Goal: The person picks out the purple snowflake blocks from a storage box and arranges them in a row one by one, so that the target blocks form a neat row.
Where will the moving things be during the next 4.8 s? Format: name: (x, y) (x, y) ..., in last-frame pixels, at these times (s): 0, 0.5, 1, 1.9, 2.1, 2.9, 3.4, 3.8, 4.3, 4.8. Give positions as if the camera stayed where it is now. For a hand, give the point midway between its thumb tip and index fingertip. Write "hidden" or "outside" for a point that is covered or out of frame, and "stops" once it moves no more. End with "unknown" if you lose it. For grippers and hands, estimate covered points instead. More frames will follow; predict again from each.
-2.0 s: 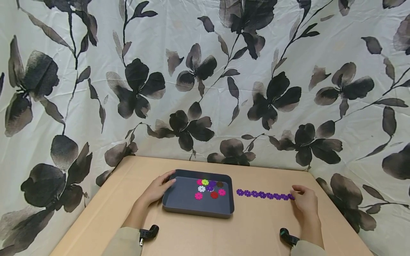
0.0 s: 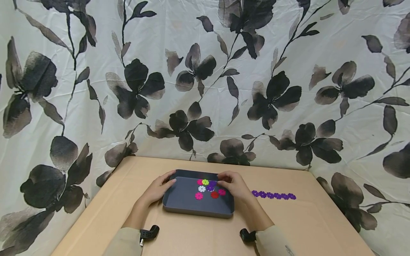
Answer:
purple snowflake block: (211, 188) (211, 188) (210, 188) (210, 188) (210, 188) (212, 186) (222, 177) (235, 172) (250, 171) (267, 172)
right hand: (217, 180) (210, 184) (208, 187) (208, 190) (208, 190) (209, 188) (220, 178) (234, 173) (251, 172) (267, 172)

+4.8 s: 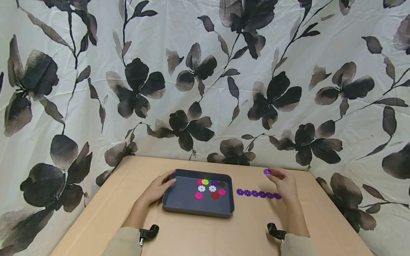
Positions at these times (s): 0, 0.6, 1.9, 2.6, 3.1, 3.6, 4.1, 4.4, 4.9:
purple snowflake block: (267, 172) (279, 178) (297, 191) (299, 196) stops
right hand: (267, 172) (280, 178) (298, 193) (300, 196) (300, 195) (286, 181) (259, 172) (245, 173) (225, 176)

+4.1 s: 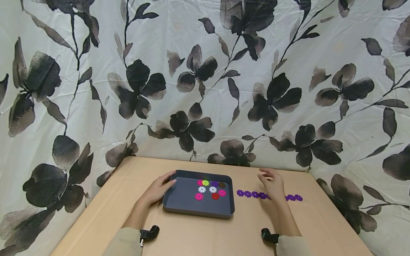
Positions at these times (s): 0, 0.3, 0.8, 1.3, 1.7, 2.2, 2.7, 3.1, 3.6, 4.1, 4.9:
right hand: (259, 173) (245, 174) (225, 177) (213, 181) (211, 182) (211, 184) (211, 186) (211, 187) (213, 188) (212, 188) (219, 180)

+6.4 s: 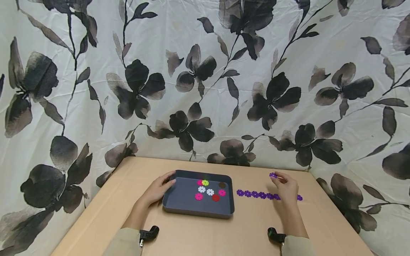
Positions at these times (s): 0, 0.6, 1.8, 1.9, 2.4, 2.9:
purple snowflake block: (273, 176) (287, 181) (306, 195) stops
right hand: (274, 175) (289, 182) (310, 196) stops

